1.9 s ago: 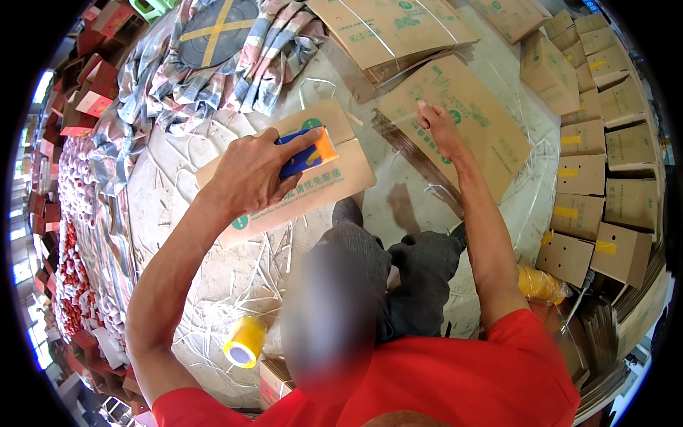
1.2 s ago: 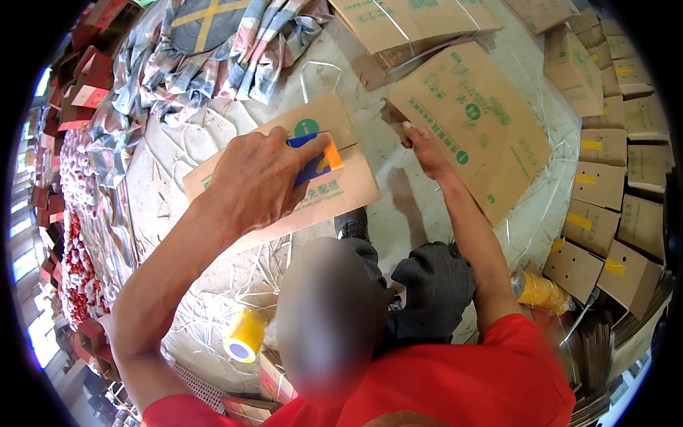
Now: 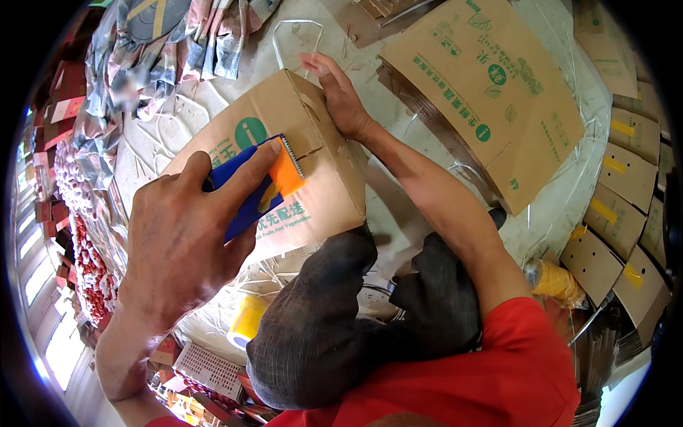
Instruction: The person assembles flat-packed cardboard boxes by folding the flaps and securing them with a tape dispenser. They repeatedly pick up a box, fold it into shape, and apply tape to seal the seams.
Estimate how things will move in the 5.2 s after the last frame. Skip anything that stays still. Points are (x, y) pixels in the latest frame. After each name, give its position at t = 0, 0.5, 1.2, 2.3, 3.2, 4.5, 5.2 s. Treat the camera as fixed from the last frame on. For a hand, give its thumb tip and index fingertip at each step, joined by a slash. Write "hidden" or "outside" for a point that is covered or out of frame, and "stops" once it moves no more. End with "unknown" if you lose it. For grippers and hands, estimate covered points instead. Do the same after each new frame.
blue and orange tape dispenser: (254, 186) (242, 203) (233, 227) (181, 278) (220, 230) (219, 254) (216, 268)
brown cardboard box with green print: (293, 181) (272, 169) (250, 197) (297, 133) (329, 132) (339, 125) (323, 135)
left hand: (240, 221)/(267, 151) (254, 199)/(262, 164) (243, 173)/(249, 160) (214, 255)/(188, 238) (248, 220)/(233, 203) (242, 247)/(217, 245) (232, 168)/(228, 159)
right hand: (319, 68)/(307, 59) (349, 84)/(359, 77) (322, 98)/(344, 98) (375, 47)/(395, 51) (401, 35)/(411, 51) (415, 40)/(422, 54) (428, 29)/(429, 46)

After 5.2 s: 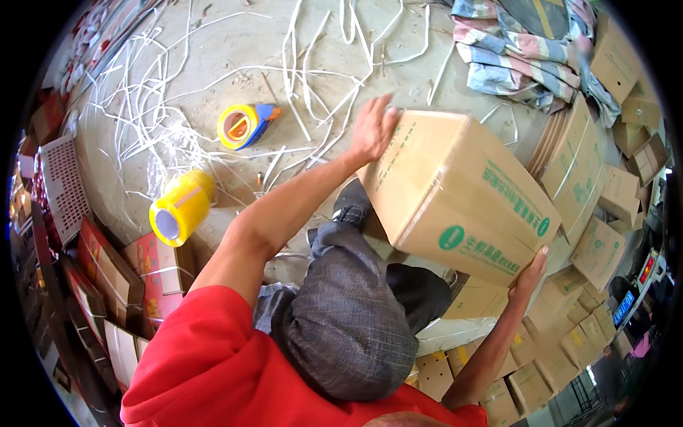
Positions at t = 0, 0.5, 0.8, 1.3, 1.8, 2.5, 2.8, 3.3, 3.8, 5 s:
brown cardboard box with green print: (459, 194) (453, 223) (559, 249) hidden hidden hidden hidden hidden hidden hidden
brown cardboard box with green print: (477, 299) (477, 299) (477, 299) (477, 299) (477, 299) (510, 278) (512, 293) (505, 424) (484, 366) (454, 275)
left hand: (397, 112)/(394, 96) (403, 174)/(406, 165) (487, 330)/(490, 297) unknown
right hand: (546, 248)/(531, 241) (525, 264)/(519, 261) (450, 286)/(454, 282) (415, 321)/(419, 315) (420, 310)/(421, 311) (445, 290)/(444, 292) (454, 296)/(449, 288) (497, 372)/(493, 370) (493, 344)/(485, 343) (487, 306)/(478, 286)

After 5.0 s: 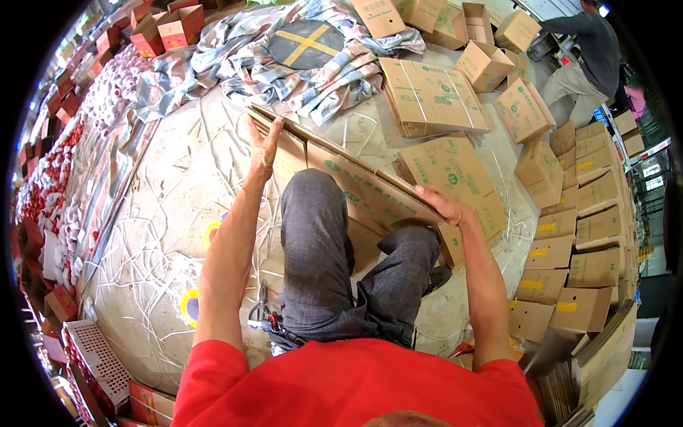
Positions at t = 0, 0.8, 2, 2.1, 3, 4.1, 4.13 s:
brown cardboard box with green print: (347, 181) (331, 146) (334, 141) (334, 141) (330, 139) (337, 144) (337, 146)
left hand: (278, 120)/(251, 113) (262, 123)/(260, 112) (312, 153)/(301, 139) (312, 152)/(301, 139) (290, 152)/(271, 127) (362, 148)/(367, 127) (362, 149)/(367, 127)
right hand: (415, 189)/(409, 194) (398, 145)/(401, 150) (402, 160)/(395, 163) (403, 163)/(398, 163) (377, 158)/(382, 155) (373, 163)/(380, 152) (374, 162)/(380, 153)

